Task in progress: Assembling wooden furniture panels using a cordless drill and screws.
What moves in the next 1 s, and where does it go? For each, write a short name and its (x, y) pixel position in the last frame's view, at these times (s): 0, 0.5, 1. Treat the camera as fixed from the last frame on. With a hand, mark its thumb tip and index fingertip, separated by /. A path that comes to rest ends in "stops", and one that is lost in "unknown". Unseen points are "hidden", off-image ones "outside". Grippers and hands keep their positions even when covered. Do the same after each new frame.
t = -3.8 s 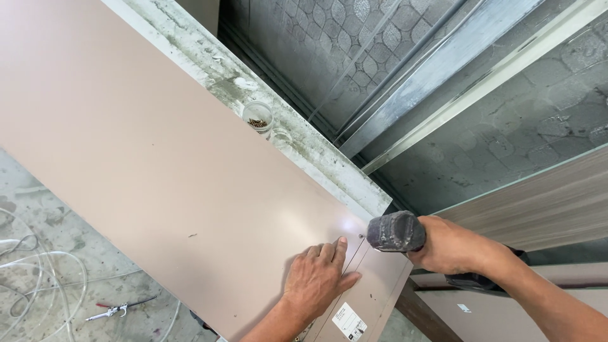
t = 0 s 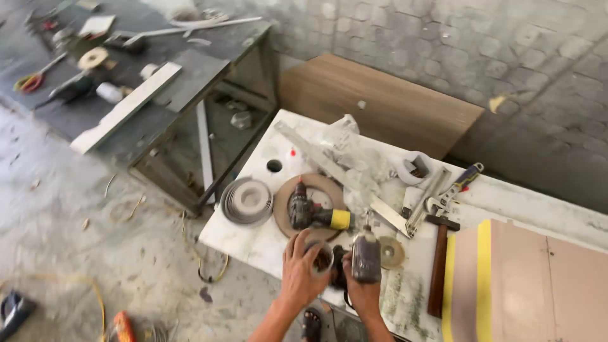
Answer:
dark gray cordless drill: (365, 259) (297, 207) (219, 147)
clear plastic cup of screws: (319, 258) (250, 223) (120, 153)
left hand: (328, 269)/(320, 241) (254, 228)/(242, 185) (118, 147)/(80, 120)

